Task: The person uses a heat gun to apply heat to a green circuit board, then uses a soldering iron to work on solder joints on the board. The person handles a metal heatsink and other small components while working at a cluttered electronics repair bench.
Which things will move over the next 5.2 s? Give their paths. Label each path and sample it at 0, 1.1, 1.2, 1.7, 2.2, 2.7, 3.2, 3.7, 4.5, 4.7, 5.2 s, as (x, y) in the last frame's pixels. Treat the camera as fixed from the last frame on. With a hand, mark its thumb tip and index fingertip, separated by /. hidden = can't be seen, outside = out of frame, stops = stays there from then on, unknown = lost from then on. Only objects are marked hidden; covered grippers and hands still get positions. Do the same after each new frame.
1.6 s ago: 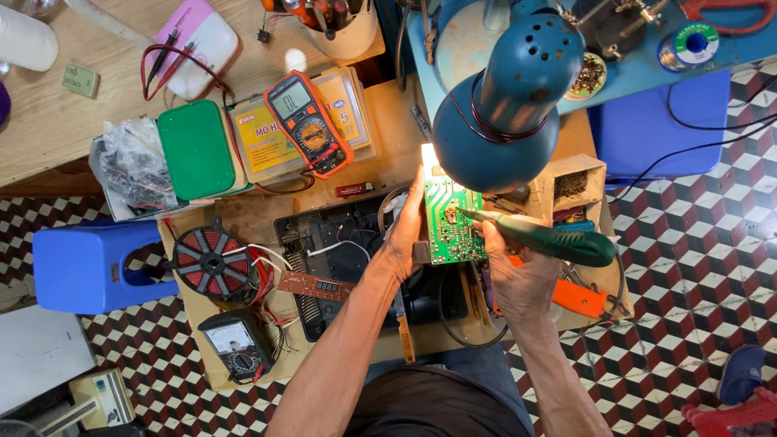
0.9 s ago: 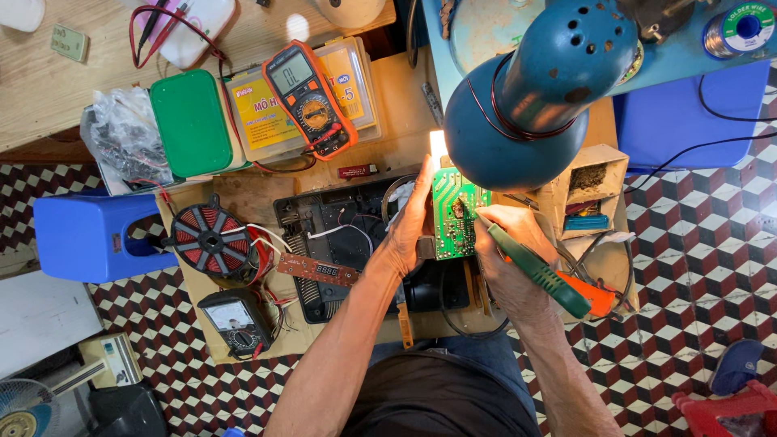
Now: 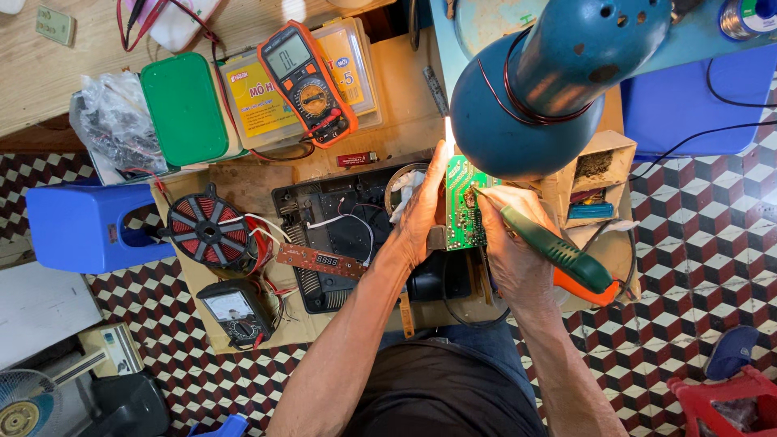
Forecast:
green circuit board with metal heatsink: (463, 195) (452, 193) (449, 192) (450, 195) (429, 188) stops
green-handled soldering iron: (541, 239) (518, 222) (513, 224) (528, 229) (519, 238) (495, 219) (492, 225) (482, 239) (482, 239) (485, 234) (485, 231)
left hand: (439, 146)/(477, 157) (421, 149)/(464, 156) (418, 149)/(464, 155) (420, 152)/(463, 161) (410, 158)/(428, 163) (437, 226)/(395, 166) (446, 249)/(391, 174) stops
right hand: (481, 202)/(483, 194) (476, 218)/(466, 196) (473, 218)/(465, 200) (464, 211)/(466, 201) (452, 228)/(448, 210) (451, 216)/(444, 194) (439, 216)/(445, 199) (437, 213)/(439, 204) (436, 211)/(437, 204) stops

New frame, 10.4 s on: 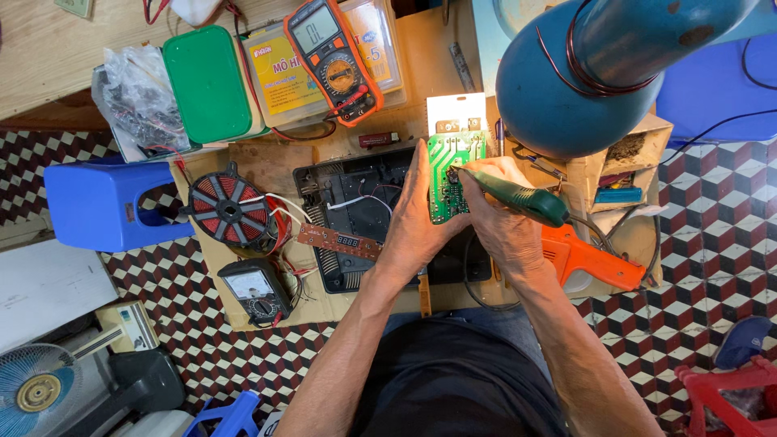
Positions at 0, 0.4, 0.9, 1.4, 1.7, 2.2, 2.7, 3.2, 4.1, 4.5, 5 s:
green-handled soldering iron: (511, 194) (511, 192) (510, 197) (520, 192) (511, 198) (498, 211) (504, 206) (507, 199) (513, 193) (512, 190) (510, 199)

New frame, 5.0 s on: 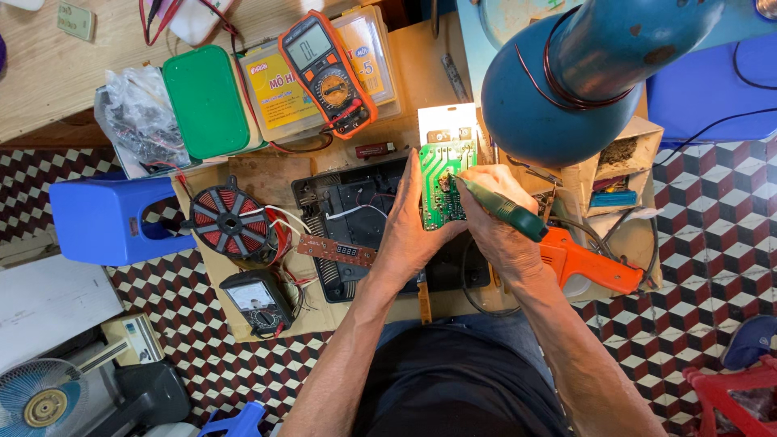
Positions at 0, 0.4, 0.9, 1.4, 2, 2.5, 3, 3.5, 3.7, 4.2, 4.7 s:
green-handled soldering iron: (499, 206) (507, 200) (503, 201) (503, 204) (502, 201) (521, 188) (517, 184) (527, 179) (532, 176) (525, 185) (517, 204)
right hand: (460, 190)/(460, 177) (461, 190)/(457, 178) (464, 195)/(453, 178) (467, 194)/(458, 175) (462, 196)/(454, 181) (484, 196)/(475, 169) (492, 195)/(478, 165) (463, 184)/(464, 176) (466, 181)/(466, 177) (468, 191)/(465, 177) (479, 206)/(473, 178)

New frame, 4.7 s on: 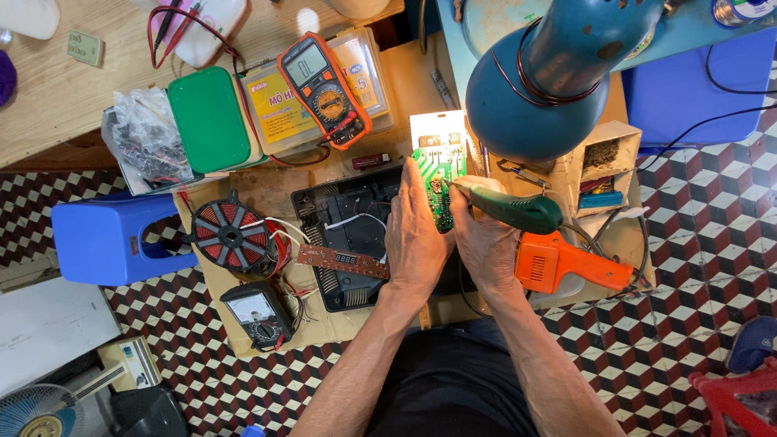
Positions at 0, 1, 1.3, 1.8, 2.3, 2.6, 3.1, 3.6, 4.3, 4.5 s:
green-handled soldering iron: (506, 206) (490, 211) stops
right hand: (471, 210)/(464, 184) (453, 206)/(455, 180) (454, 199)/(451, 182) (446, 195)/(453, 182) (459, 206)/(458, 178) (446, 204)/(451, 184) (455, 206)/(454, 182) stops

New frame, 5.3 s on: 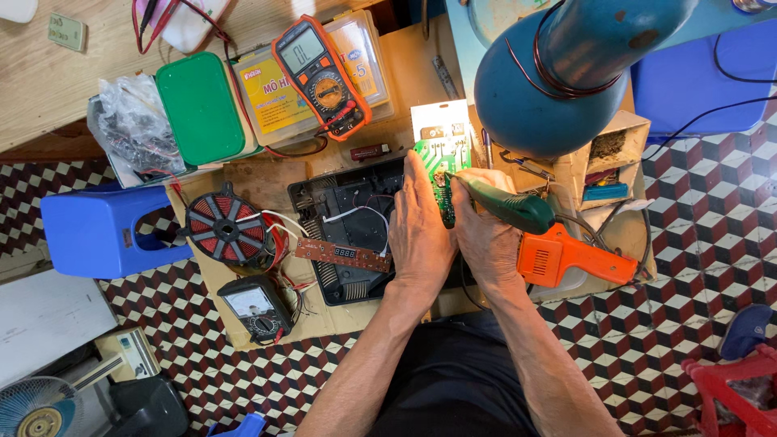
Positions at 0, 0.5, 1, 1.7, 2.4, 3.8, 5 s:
right hand: (455, 195)/(456, 175) (471, 200)/(467, 174) (471, 201)/(466, 176) (461, 200)/(460, 176) (460, 200)/(460, 178) (476, 194)/(474, 167) (468, 199)/(461, 175)

